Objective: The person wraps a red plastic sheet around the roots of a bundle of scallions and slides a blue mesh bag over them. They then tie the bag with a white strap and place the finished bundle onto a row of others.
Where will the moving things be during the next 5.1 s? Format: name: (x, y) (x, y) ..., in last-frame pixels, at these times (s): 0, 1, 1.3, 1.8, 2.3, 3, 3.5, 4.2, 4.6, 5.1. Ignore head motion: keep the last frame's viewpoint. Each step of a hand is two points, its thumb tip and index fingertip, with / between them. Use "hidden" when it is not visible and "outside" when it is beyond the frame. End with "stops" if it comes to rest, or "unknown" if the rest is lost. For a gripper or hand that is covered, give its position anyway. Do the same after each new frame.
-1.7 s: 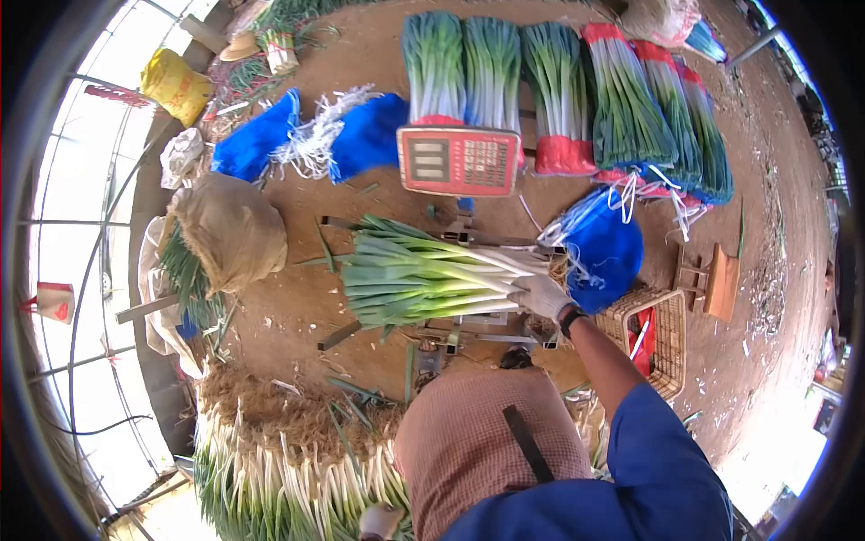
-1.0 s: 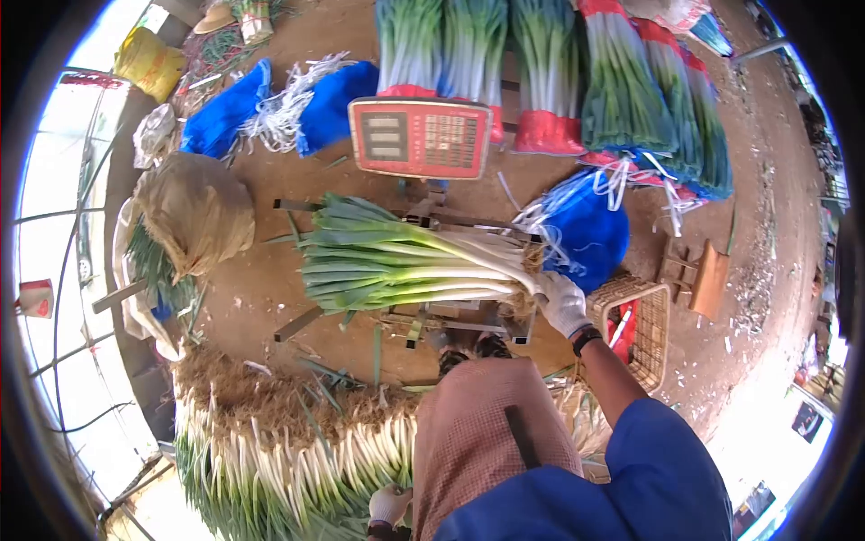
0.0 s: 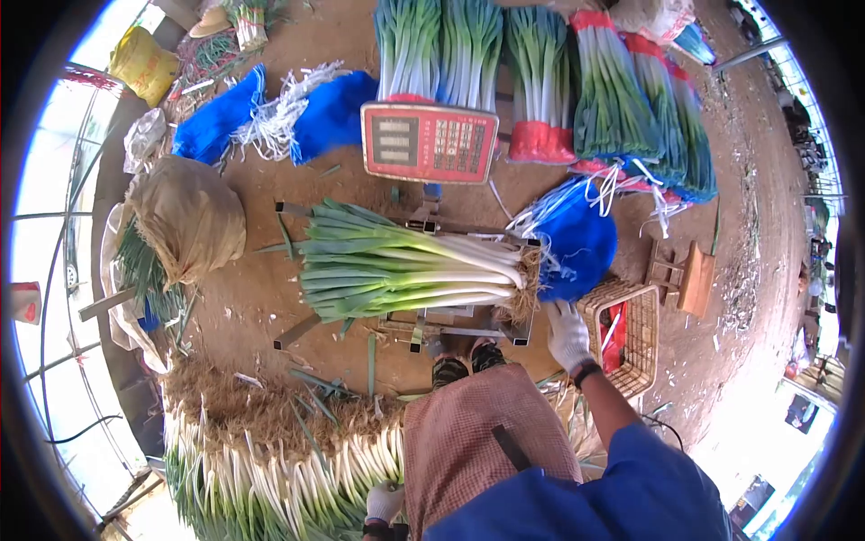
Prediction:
handful of green scallion leaves: hidden (407, 522) outside (572, 518) (536, 510) (553, 519) (546, 509) (251, 527) (52, 376) hidden
left hand: (405, 486)/(396, 489) (372, 523)/(368, 519) outside (587, 540)/(585, 518) (551, 522)/(544, 504) (582, 525)/(576, 517) (554, 523)/(550, 512) (234, 528)/(228, 528) (77, 405)/(60, 410) (394, 460)/(390, 451)
right hand: (554, 328)/(550, 304) (649, 400)/(649, 381) outside (566, 494)/(560, 492) (559, 498)/(551, 486) (573, 495)/(563, 486) (569, 505)/(566, 469) (608, 416)/(611, 409) (612, 421)/(613, 418) (598, 474)/(593, 466)

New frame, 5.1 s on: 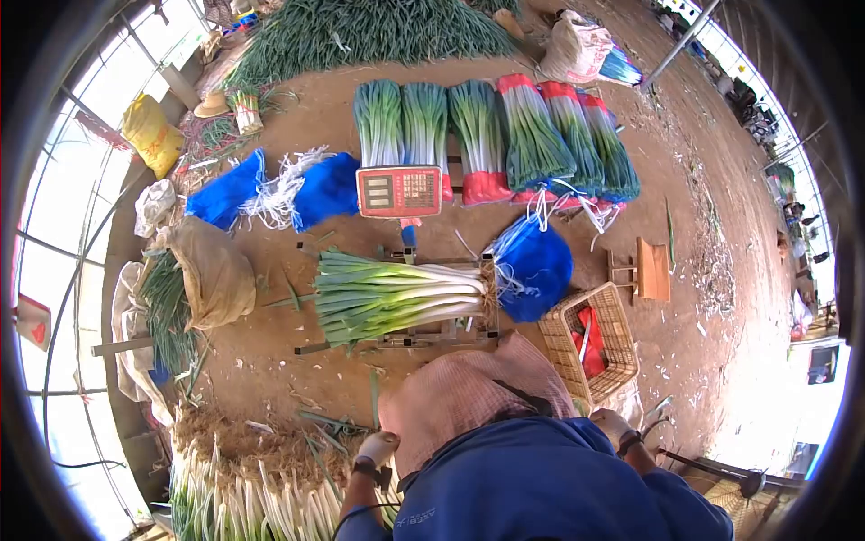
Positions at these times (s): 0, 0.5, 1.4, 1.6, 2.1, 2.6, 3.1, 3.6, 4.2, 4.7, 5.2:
metal end plate with rails: (489, 292) (489, 292) (492, 278) (493, 278) (491, 275) (492, 272) (508, 275) (578, 278) (621, 299) (615, 326) (619, 321)
left hand: (400, 443)/(396, 440) (402, 436)/(399, 434) (476, 301)/(463, 273) (477, 288)/(465, 255) (471, 289)/(459, 271) (471, 291)/(458, 268) (470, 291)/(458, 267) (466, 293)/(460, 262) (484, 322)/(475, 297) (527, 346)/(517, 339) (517, 358)/(510, 351)
right hand: (590, 428)/(584, 424) (598, 336)/(597, 333) (494, 315)/(501, 315) (490, 313)/(498, 310) (490, 313)/(496, 311) (491, 306)/(497, 305) (513, 309)/(518, 310) (586, 309)/(588, 312) (616, 333)/(614, 336) (597, 369)/(598, 371) (569, 352)/(574, 339)

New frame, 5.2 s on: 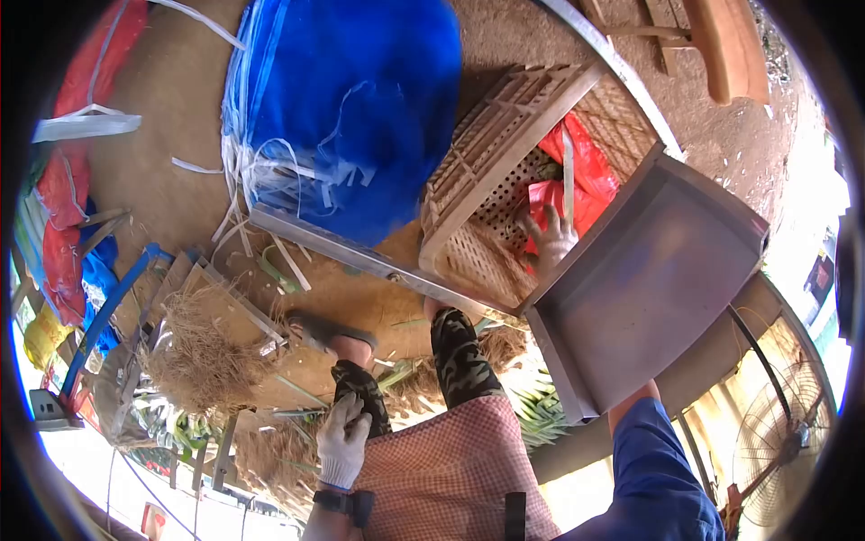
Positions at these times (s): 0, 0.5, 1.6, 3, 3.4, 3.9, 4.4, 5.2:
red plastic sheet: (554, 210) (553, 227) hidden hidden hidden hidden hidden hidden
left hand: (364, 420)/(351, 398) (373, 441)/(361, 415) unknown
right hand: (530, 255)/(535, 217) (603, 294)/(609, 285) unknown

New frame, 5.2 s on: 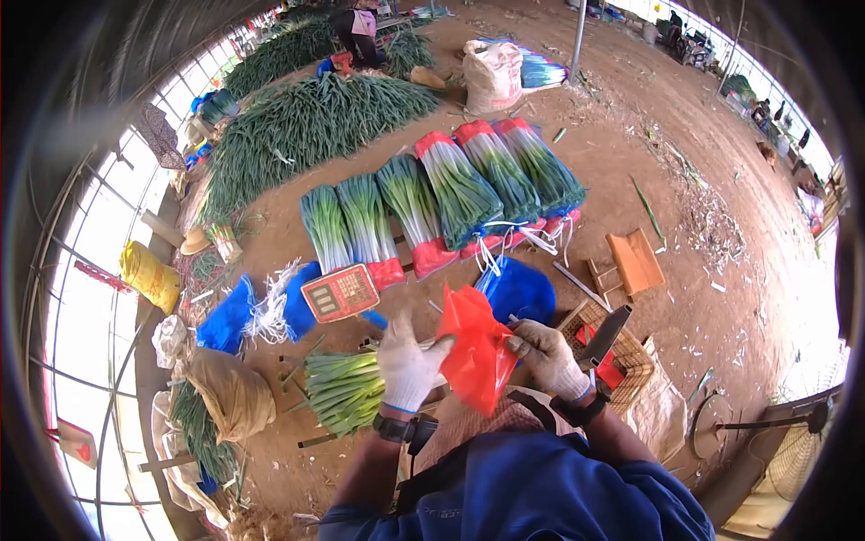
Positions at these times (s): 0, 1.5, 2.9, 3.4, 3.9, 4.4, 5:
red plastic sheet: (477, 346) (492, 330) (480, 346) (492, 336) (492, 333) (491, 338) (471, 301)
left hand: (449, 338)/(419, 310) (434, 358)/(424, 360) (427, 363)/(430, 369) (453, 354)/(449, 347) (459, 358)/(454, 347) (452, 350)/(448, 348) (435, 312)/(439, 316)
right hand: (509, 342)/(508, 344) (556, 333)/(557, 322) (518, 340)/(517, 329) (522, 328)/(520, 322) (520, 328)/(517, 329) (514, 334)/(511, 336) (498, 318)/(497, 312)

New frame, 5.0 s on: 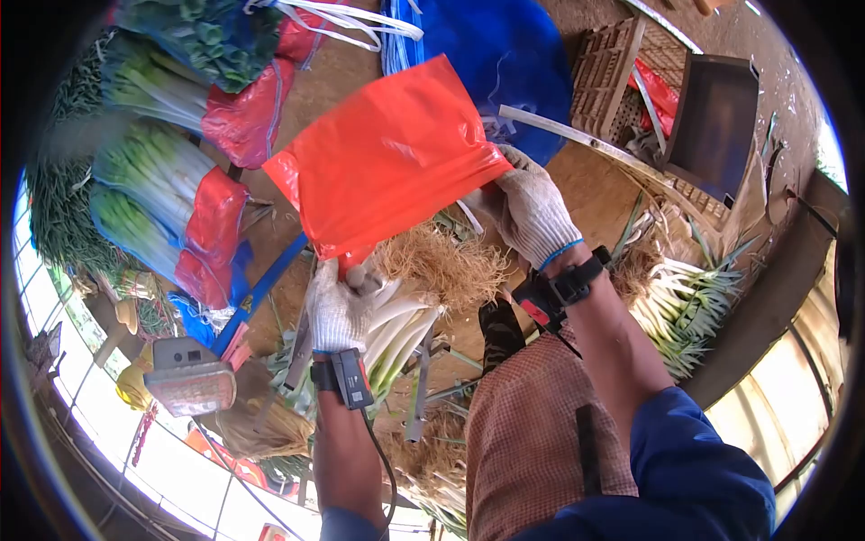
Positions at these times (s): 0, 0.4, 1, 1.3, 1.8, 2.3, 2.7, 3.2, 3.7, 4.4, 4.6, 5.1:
red plastic sheet: (385, 160) (405, 150) (431, 173) (440, 184) (436, 223) (446, 238) (441, 230) (439, 237) (437, 232) (433, 249) (431, 257) (413, 273)
left hand: (329, 248)/(346, 236) (334, 195)/(337, 180) (372, 177)/(378, 174) (398, 190)/(401, 189) (396, 225)/(400, 224) (380, 245)/(384, 230) (369, 243)/(376, 233) (359, 252)/(358, 240) (375, 237)/(374, 220) (377, 264)/(374, 248) (374, 263)/(373, 246) (357, 295)/(359, 279)
right hand: (486, 168)/(475, 149) (485, 165)/(470, 156) (482, 187)/(469, 180) (471, 212)/(470, 206) (463, 260)/(455, 259) (483, 281)/(470, 275) (479, 301)/(480, 285) (475, 334)/(478, 307) (476, 294)/(472, 283) (472, 300)/(471, 290) (467, 309)/(465, 300) (441, 331)/(435, 324)

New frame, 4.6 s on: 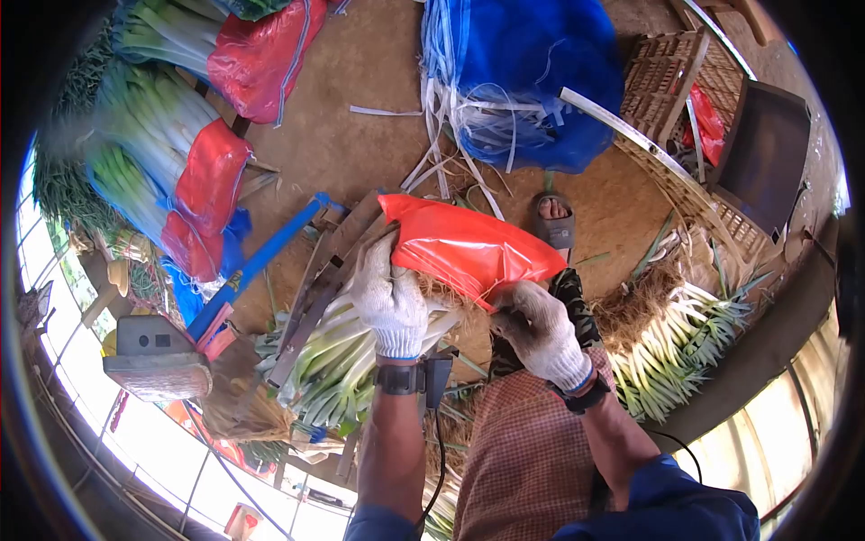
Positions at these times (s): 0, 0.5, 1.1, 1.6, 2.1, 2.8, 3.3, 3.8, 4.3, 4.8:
red plastic sheet: (468, 250) (438, 266) (443, 262) (439, 262) (451, 265) (448, 265) (446, 265) (449, 270) (445, 266) (448, 262)
left hand: (397, 250)/(396, 228) (367, 285)/(371, 266) (382, 240)/(385, 199) (366, 256)/(362, 256) (411, 301)/(379, 247) (429, 308)/(387, 252) (427, 308)/(387, 254) (429, 310)/(393, 254) (424, 310)/(388, 255) (418, 315)/(386, 257)
right hand: (501, 318)/(501, 308) (461, 338)/(456, 330) (457, 335)/(450, 326) (465, 327)/(459, 319) (471, 329)/(464, 311) (477, 263)/(469, 253) (488, 261)/(480, 251) (472, 279)/(461, 271) (469, 322)/(472, 305) (528, 288)/(531, 290)

